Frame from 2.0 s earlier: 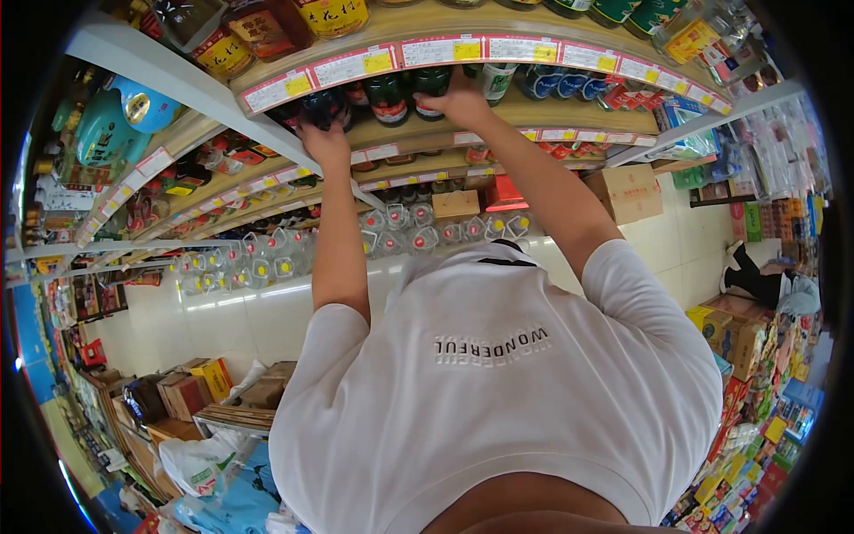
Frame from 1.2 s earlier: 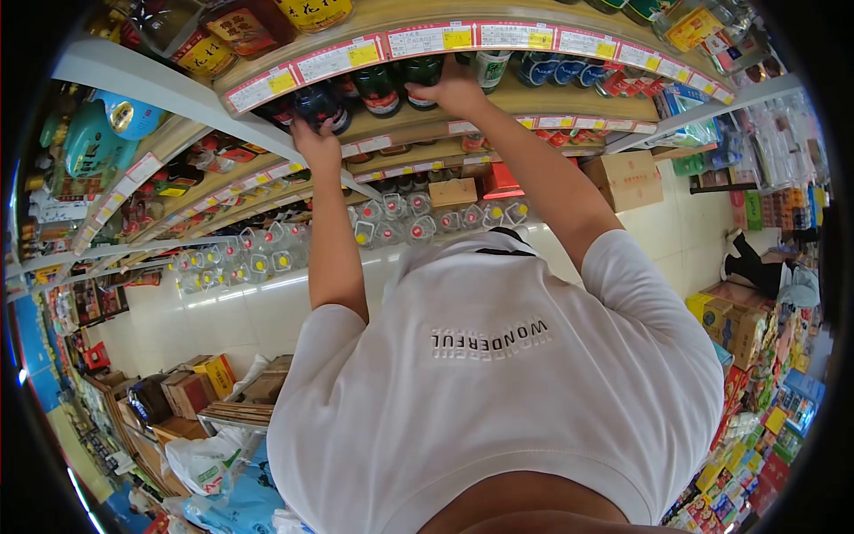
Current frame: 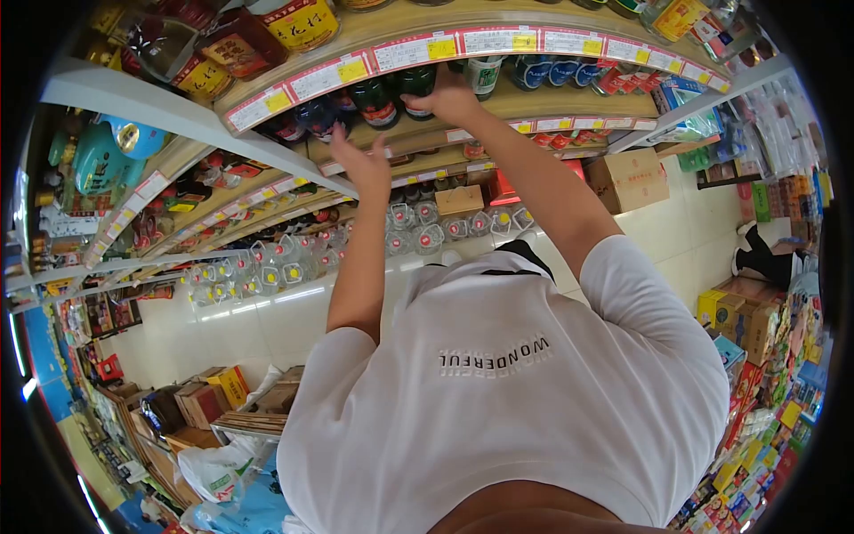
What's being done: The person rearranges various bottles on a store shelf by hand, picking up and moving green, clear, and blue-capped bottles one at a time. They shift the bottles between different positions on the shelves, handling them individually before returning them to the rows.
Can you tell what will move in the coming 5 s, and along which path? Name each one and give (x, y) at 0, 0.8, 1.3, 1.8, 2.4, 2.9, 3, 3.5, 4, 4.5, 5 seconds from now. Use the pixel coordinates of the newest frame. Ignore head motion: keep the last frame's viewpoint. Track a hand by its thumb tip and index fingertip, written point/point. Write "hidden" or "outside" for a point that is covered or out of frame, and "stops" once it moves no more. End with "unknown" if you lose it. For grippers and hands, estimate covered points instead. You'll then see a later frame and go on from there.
green glass bottle with red label and gold neck: (418, 92) (421, 95) (455, 149) (499, 172) (571, 164) (578, 166) (574, 165) (560, 166) (602, 160) (641, 172) (640, 155)
clear bottle with blue cap and blue label: (531, 73) (531, 73) (531, 73) (531, 73) (531, 73) (531, 73) (531, 73) (531, 73) (531, 73) (529, 76) (537, 97)
left hand: (384, 134)/(328, 126) (393, 112)/(357, 106) (404, 124)/(361, 111) (520, 204)/(485, 165) (587, 199)/(557, 157) (502, 82)/(460, 56) (505, 82)/(462, 58) (496, 96)/(454, 71) (553, 100)/(516, 71) (552, 82)/(513, 55) (560, 109)/(531, 89)
right hand: (402, 98)/(427, 54) (399, 92)/(414, 52) (442, 160)/(451, 141) (499, 190)/(488, 168) (579, 186)/(570, 151) (579, 180)/(575, 152) (573, 179)/(573, 152) (551, 186)/(567, 150) (600, 185)/(606, 144) (641, 193)/(642, 156) (640, 177)/(642, 146)

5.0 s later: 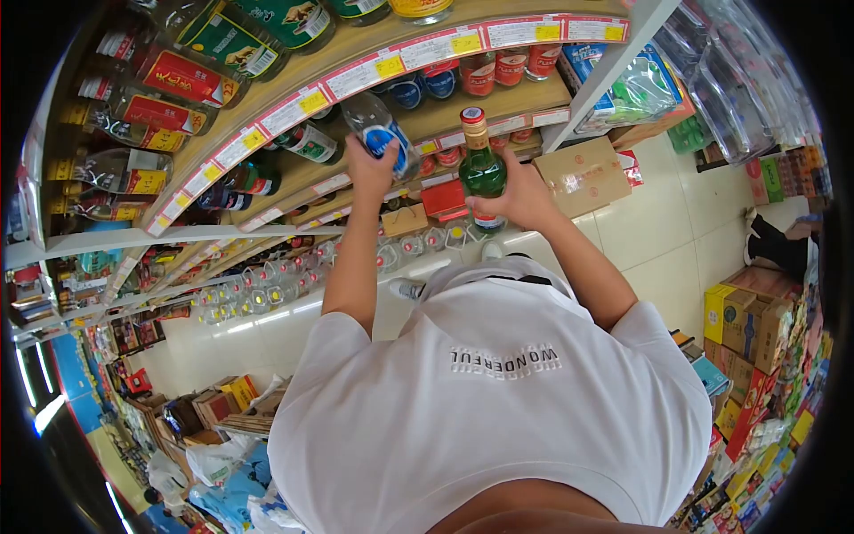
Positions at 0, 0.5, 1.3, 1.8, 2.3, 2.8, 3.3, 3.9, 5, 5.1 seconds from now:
green glass bottle with red label and gold neck: (483, 174) (396, 138) (369, 119) stops
clear bottle with blue cap and blue label: (378, 133) (357, 233) (292, 245) (283, 224) (304, 213) (278, 192) (274, 167) stops
left hand: (395, 142)/(366, 129) (378, 253)/(349, 234) (315, 252)/(286, 244) (305, 235)/(278, 224) (314, 237)/(294, 221) (277, 227)/(251, 204) (263, 264)/(251, 248) (268, 267)/(260, 253) (354, 220)/(352, 208) (376, 221)/(374, 209)
right hand: (471, 205)/(497, 158) (377, 165)/(405, 114) (347, 129)/(368, 81) (348, 133)/(375, 94) (297, 243)/(311, 203) (261, 217)/(283, 178) (257, 178)/(266, 145) (258, 179)/(278, 136) (472, 95)/(501, 80) (472, 77)/(503, 56)

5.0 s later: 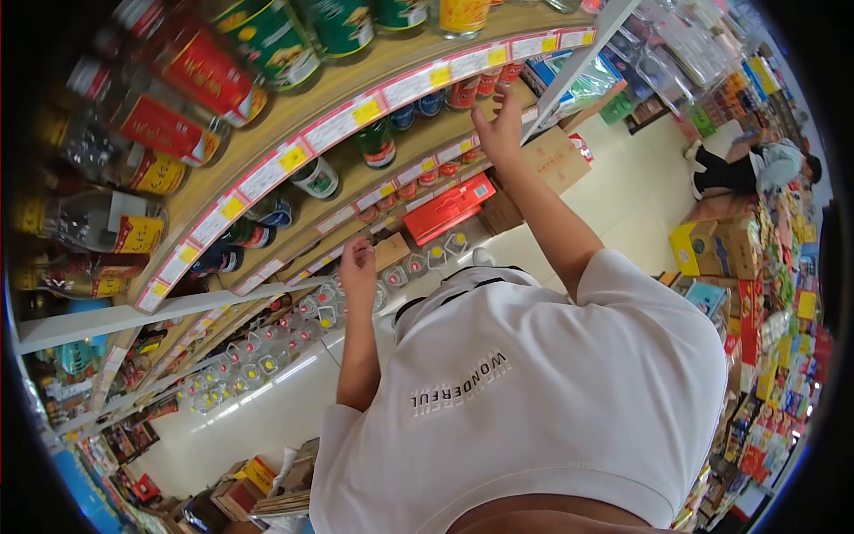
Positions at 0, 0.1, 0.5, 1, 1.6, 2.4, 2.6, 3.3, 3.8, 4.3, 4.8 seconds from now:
blue-capped bottle with red neck tag: (430, 103) (430, 103) (430, 103) (430, 103) (430, 103) (427, 102) (427, 103) (489, 126) (557, 165) (585, 164) (589, 161)
clear bottle with red cap and red label: (462, 93) (462, 93) (462, 96) (477, 97) (484, 146) (455, 248) (449, 241) (437, 191) (455, 127) (455, 90) (457, 90)
left hand: (370, 250)/(364, 239) (392, 247)/(386, 236) (459, 234)/(450, 227) (482, 173)/(461, 154) (516, 174)/(466, 142) (498, 240)/(445, 251) (493, 236)/(439, 246) (484, 202)/(430, 190) (491, 129)/(444, 116) (483, 90)/(448, 75) (485, 94)/(453, 73)
right hand: (473, 106)/(496, 89) (471, 90)/(494, 68) (452, 77)/(458, 55) (482, 106)/(494, 73) (503, 163)/(509, 125) (419, 105)/(416, 76) (420, 107)/(419, 71) (510, 151)/(508, 118) (567, 192)/(565, 161) (592, 189)/(590, 161) (595, 187)/(593, 162)

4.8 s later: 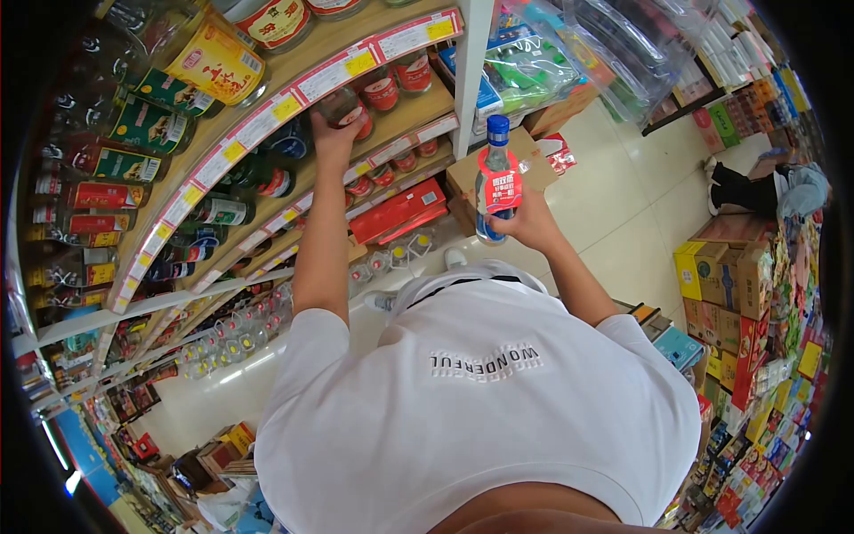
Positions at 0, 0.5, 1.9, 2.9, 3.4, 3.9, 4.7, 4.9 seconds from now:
clear bottle with blue cap and blue label: (290, 143) (290, 143) (303, 146) (271, 269) (260, 280) (251, 286) (239, 287) (233, 298)
blue-capped bottle with red neck tag: (499, 184) (483, 181) (443, 199) (312, 157) (298, 151) (295, 154) (270, 166) (270, 166)
left hand: (365, 115)/(333, 96) (363, 131)/(323, 116) (319, 134)/(279, 145) (296, 271)/(260, 271) (285, 283)/(254, 280) (274, 286)/(241, 283) (256, 299)/(231, 292) (249, 309)/(226, 301)
right hand: (488, 221)/(500, 186) (472, 220)/(485, 181) (441, 235)/(453, 196) (297, 178)/(311, 144) (282, 167)/(286, 133) (279, 170)/(284, 133) (249, 206)/(249, 190) (251, 224)/(251, 207)

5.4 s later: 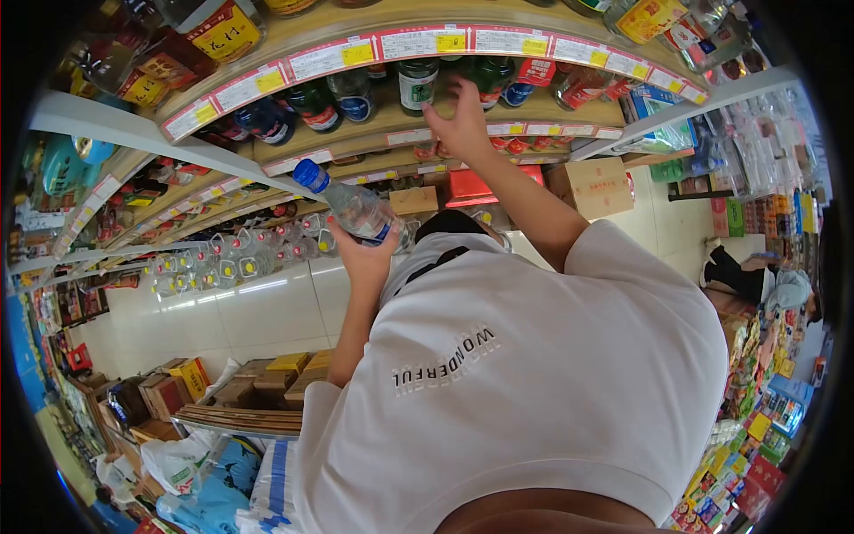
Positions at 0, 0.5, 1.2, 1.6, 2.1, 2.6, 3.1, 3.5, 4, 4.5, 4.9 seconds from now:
clear bottle with blue cap and blue label: (351, 96) (351, 96) (351, 96) (351, 96) (354, 96) (362, 110) (431, 167) (480, 179) (509, 176) (522, 173) (528, 176)
clear bottle with blue cap and blue label: (354, 207) (324, 224) (326, 199) (317, 209) (290, 230) (310, 218) (335, 163) (362, 109) (360, 93) (358, 96) (365, 97)
left hand: (397, 226)/(348, 209) (367, 236)/(323, 227) (360, 216)/(320, 204) (352, 220)/(311, 209) (331, 238)/(292, 232) (347, 228)/(306, 219) (368, 180)/(335, 168) (392, 120)/(352, 103) (388, 90)/(341, 76) (390, 90)/(338, 78) (437, 140)/(393, 118)
right hand: (423, 107)/(455, 75) (395, 91)/(435, 60) (398, 101)/(436, 74) (366, 148)/(390, 104) (339, 109)/(374, 59) (358, 138)/(379, 97) (438, 205)/(446, 165) (480, 215)/(491, 177) (506, 212)/(520, 177) (515, 205)/(526, 175) (523, 207)/(533, 176)

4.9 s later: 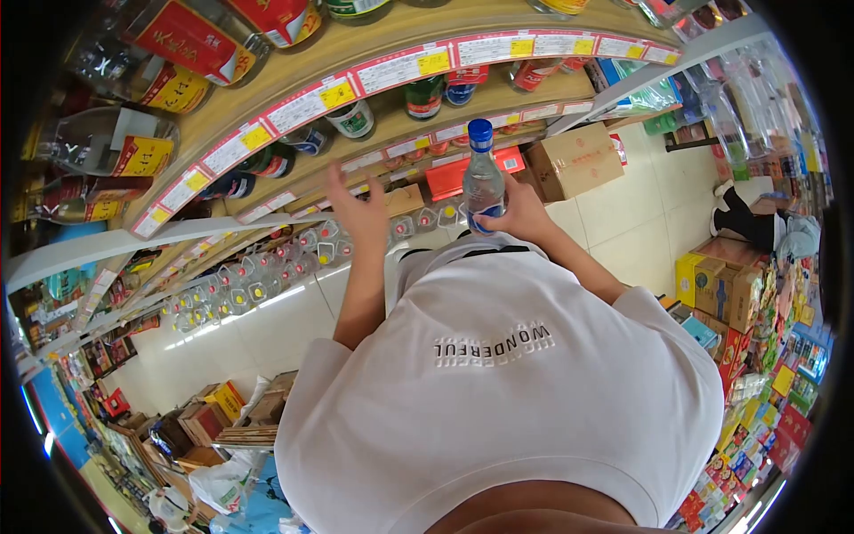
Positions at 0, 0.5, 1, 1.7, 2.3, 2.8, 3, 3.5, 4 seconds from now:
green glass bottle with red label and gold neck: (424, 97) (418, 90) (414, 127) (352, 236) (334, 241) (348, 224) (358, 216) (393, 195) (398, 196)
clear bottle with blue cap and blue label: (483, 182) (516, 174) (518, 158) (415, 104) (403, 95) stops
blue-capped bottle with red neck tag: (464, 83) (464, 83) (464, 83) (464, 83) (464, 83) (464, 83) (464, 83) (469, 79) (482, 78)
left hand: (378, 170)/(330, 158) (455, 96)/(399, 65) (448, 133)/(406, 104) (388, 243)/(337, 216) (362, 249)/(323, 228) (376, 234)/(339, 212) (390, 225)/(352, 204) (430, 210)/(385, 185) (432, 205)/(392, 185)
right hand: (479, 219)/(489, 180) (514, 211)/(528, 179) (519, 200)/(533, 161) (400, 120)/(426, 92) (382, 105)/(411, 69) (394, 115)/(423, 81) (445, 118)/(479, 94) (454, 99)/(477, 72) (476, 109)/(502, 91)

